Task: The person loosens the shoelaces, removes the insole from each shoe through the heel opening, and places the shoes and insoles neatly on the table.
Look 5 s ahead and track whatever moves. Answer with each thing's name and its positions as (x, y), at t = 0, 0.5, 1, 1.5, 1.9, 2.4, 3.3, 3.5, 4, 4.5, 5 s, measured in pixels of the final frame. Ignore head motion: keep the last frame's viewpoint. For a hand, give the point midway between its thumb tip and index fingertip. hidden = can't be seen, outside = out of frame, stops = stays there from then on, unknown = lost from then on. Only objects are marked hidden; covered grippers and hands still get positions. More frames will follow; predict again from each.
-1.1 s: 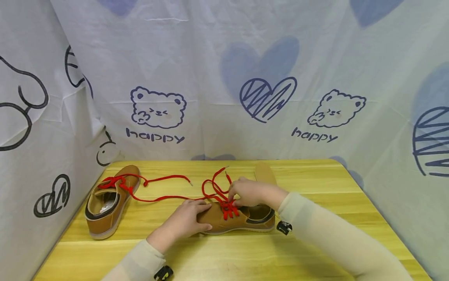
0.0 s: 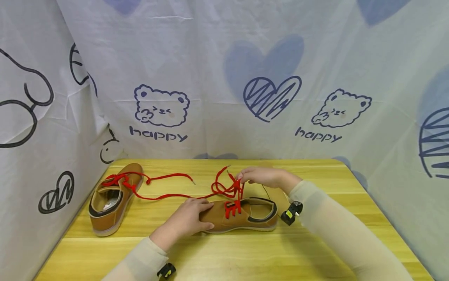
red shoelace: (231, 190) (233, 188) (247, 181) (246, 197) (246, 197) (247, 197) (245, 197) (247, 191) (260, 172) (253, 181) (243, 192)
right hand: (236, 179) (237, 168) (263, 143) (273, 152) (259, 166) (254, 180) (253, 188) (257, 172) (284, 132) unknown

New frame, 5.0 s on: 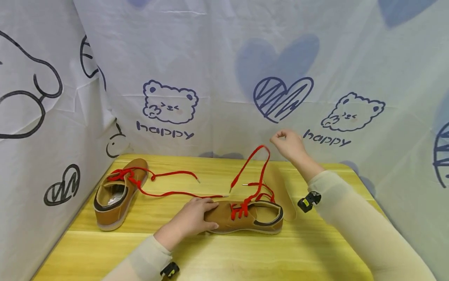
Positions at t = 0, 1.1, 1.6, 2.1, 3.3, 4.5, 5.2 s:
left hand: (218, 210) (218, 210) (217, 210) (218, 209) (219, 190) (225, 191) (230, 187)
right hand: (271, 139) (264, 163) (261, 178) (259, 193) (260, 203) (254, 203) (250, 202)

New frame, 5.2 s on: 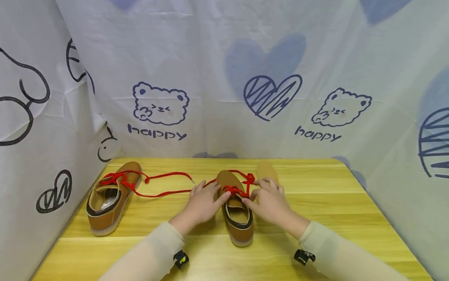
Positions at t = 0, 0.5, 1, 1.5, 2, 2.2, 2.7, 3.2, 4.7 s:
left hand: (224, 186) (224, 193) (224, 193) (219, 195) (214, 196) (216, 196) (221, 189) (214, 188) (217, 186)
right hand: (244, 200) (242, 204) (241, 199) (245, 199) (251, 198) (248, 198) (241, 191) (247, 188) (247, 193)

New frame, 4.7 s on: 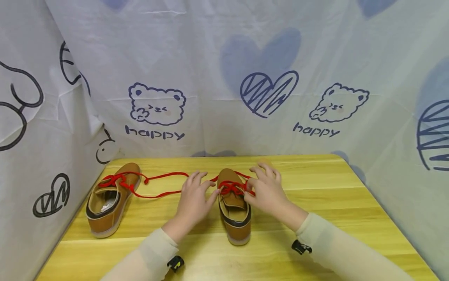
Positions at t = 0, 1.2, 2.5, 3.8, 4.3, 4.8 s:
left hand: (216, 185) (223, 175) (220, 173) (203, 197) (201, 201) (203, 201)
right hand: (246, 192) (246, 202) (254, 202) (249, 192) stops

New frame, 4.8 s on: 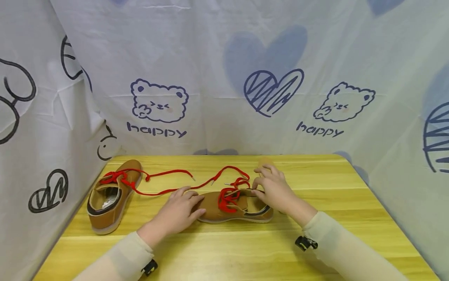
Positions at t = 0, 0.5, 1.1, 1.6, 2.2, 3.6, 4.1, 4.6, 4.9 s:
tan insole: (255, 207) (253, 208) (253, 205) (254, 202) (256, 195) (283, 197) (279, 198) (281, 199) (291, 197)
right hand: (249, 190) (249, 198) (249, 198) (248, 193) (249, 179) (283, 185) (269, 186) (274, 185) (284, 182)

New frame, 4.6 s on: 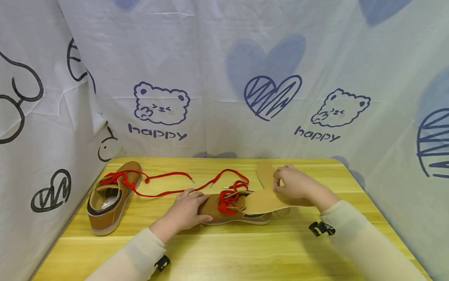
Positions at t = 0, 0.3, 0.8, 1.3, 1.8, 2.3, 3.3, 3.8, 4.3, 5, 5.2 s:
tan insole: (280, 200) (289, 199) (296, 190) (300, 182) (304, 183) (303, 189) stops
right hand: (273, 187) (282, 184) (289, 177) (298, 169) (306, 171) (308, 181) (297, 174) (278, 181) (267, 190) (263, 196) (263, 198)

